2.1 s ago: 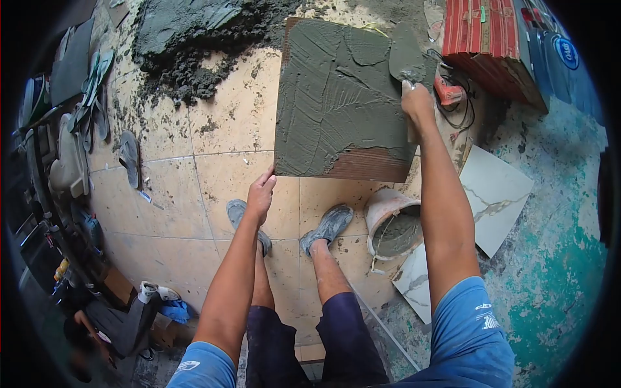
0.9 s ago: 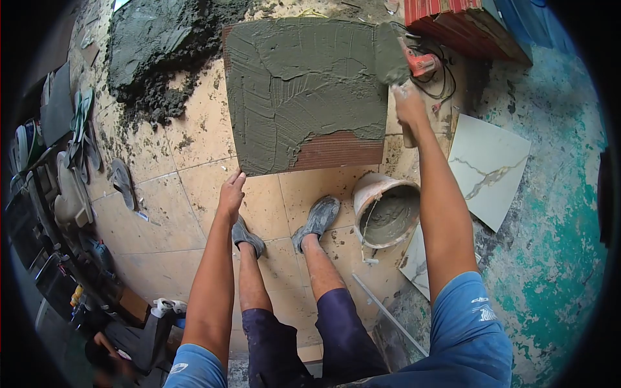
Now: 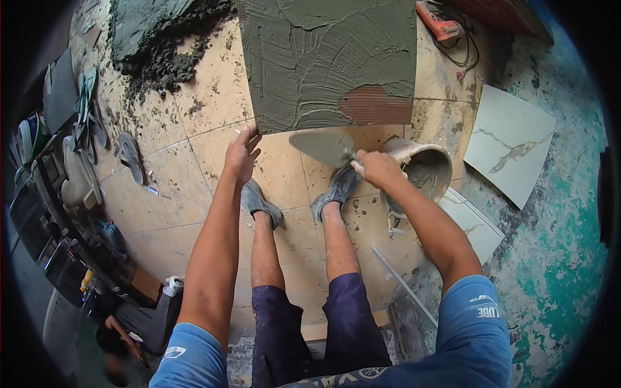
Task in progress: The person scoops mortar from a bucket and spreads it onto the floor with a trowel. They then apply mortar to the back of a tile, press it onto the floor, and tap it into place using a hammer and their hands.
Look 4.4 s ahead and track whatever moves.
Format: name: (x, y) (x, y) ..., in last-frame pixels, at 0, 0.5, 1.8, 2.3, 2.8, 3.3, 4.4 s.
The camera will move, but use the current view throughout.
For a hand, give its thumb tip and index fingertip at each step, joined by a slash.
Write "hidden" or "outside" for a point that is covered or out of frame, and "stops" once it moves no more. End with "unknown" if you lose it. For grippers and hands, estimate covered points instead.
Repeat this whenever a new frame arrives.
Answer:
trowel with wooden handle: (332, 152) (380, 113) (394, 125) (338, 140) (373, 117) (326, 129) (302, 78)
right hand: (355, 164)/(366, 161) (375, 138)/(379, 146) (392, 135)/(386, 144) (347, 167)/(353, 172) (363, 138)/(360, 146) (336, 157)/(345, 164) (318, 95)/(334, 96)

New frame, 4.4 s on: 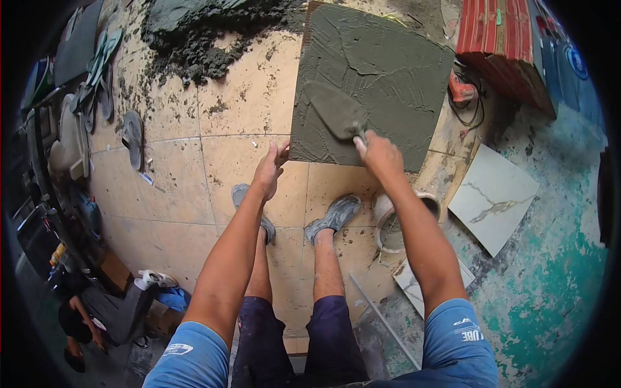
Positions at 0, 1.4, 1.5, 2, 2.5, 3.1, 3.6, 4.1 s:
white marble-pattern tile with mortared back: (369, 87) (368, 95) (364, 95) (361, 93) (361, 93) (371, 97) (317, 101) (304, 87)
trowel with wooden handle: (342, 115) (452, 169) (440, 234) (411, 227) stops
left hand: (270, 140)/(289, 141) (279, 134)/(291, 144) (277, 134)/(288, 143) (280, 105)/(279, 110) (296, 74)/(303, 77) (300, 78)/(309, 84) (237, 72)/(244, 86) (294, 81)/(285, 103)
right hand: (356, 139)/(368, 141) (450, 186)/(449, 190) (437, 246)/(437, 251) (439, 196)/(437, 197) (448, 113)/(446, 116) (447, 115)/(440, 125) (431, 105)/(412, 118) (403, 73)/(389, 88)

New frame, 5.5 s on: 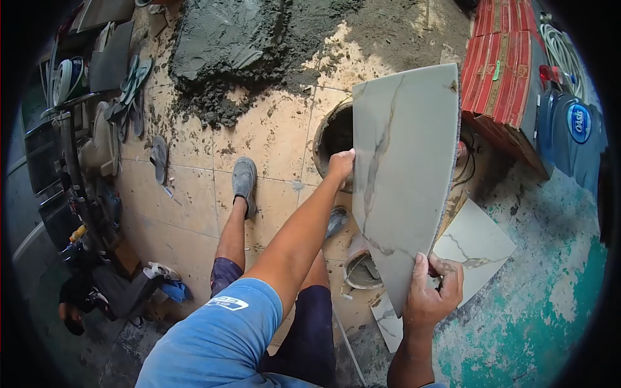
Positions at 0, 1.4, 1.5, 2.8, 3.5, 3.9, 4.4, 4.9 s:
white marble-pattern tile with mortared back: (403, 175) (222, 60) (222, 56) (220, 39) (231, 38) (233, 36) (233, 39) (238, 36)
left hand: (351, 150)/(356, 155) (151, 49)/(148, 54) (153, 44)/(151, 50) (164, 25)/(162, 29) (176, 30)/(174, 33) (178, 30)/(177, 33) stops
right hand: (421, 259)/(431, 263) (282, 39)/(289, 51) (279, 31)/(286, 43) (260, 11)/(267, 21) (261, 19)/(267, 27) stops

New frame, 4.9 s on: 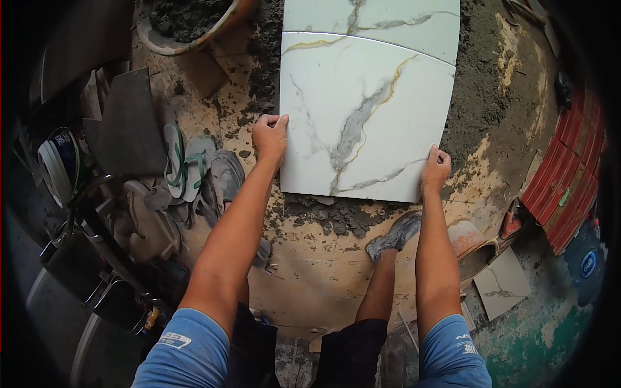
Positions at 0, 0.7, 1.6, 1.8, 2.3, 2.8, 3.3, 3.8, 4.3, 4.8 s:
left hand: (286, 116)/(280, 120) (292, 132)/(279, 115) (342, 151)/(321, 118) unknown
right hand: (434, 145)/(436, 152) (432, 144)/(438, 151) (376, 121)/(414, 105) (369, 98)/(411, 74) (371, 136)/(402, 88) (336, 157)/(347, 117) (316, 140)/(314, 107) (308, 112)/(318, 72) (369, 147)/(396, 112) (459, 164)/(464, 168)

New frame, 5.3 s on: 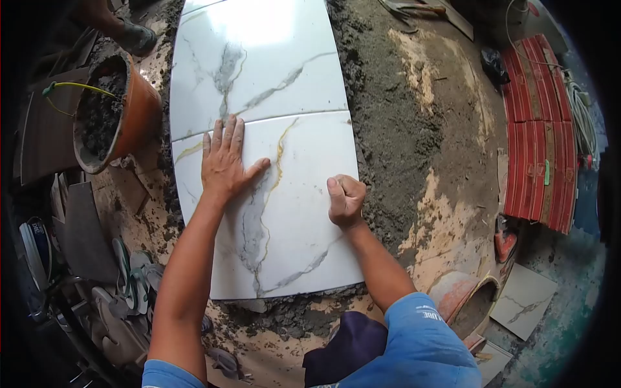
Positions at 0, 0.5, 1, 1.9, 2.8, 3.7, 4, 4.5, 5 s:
right hand: (329, 178)/(342, 195) (332, 175)/(346, 193) (338, 158)/(342, 178) (246, 294)/(262, 293) (222, 287)/(225, 272) (302, 186)/(330, 151) (318, 185)/(328, 193) (328, 193)/(341, 208) (299, 219)/(316, 178)

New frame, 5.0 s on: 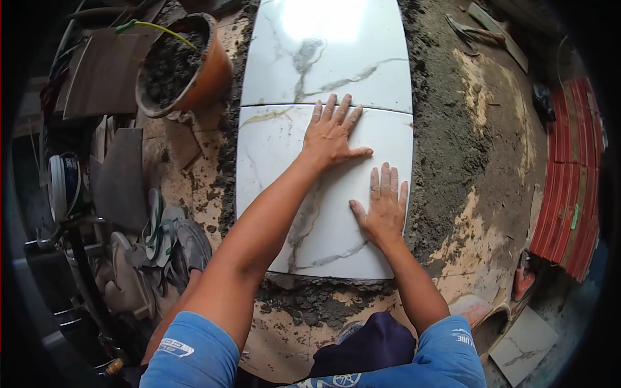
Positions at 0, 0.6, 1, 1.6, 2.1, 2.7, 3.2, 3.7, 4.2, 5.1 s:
left hand: (370, 153)/(357, 105) (308, 157)/(285, 103) (277, 165)/(273, 103) (266, 178)/(276, 125) (258, 177)/(267, 113) (276, 170)/(278, 106) (278, 171)/(285, 104) (327, 163)/(338, 106) (352, 158)/(366, 108) (355, 155)/(366, 102)
right hand: (351, 203)/(374, 168) (351, 202)/(377, 169) (346, 201)/(370, 168) (260, 219)/(302, 200) (285, 220)/(326, 212) unknown

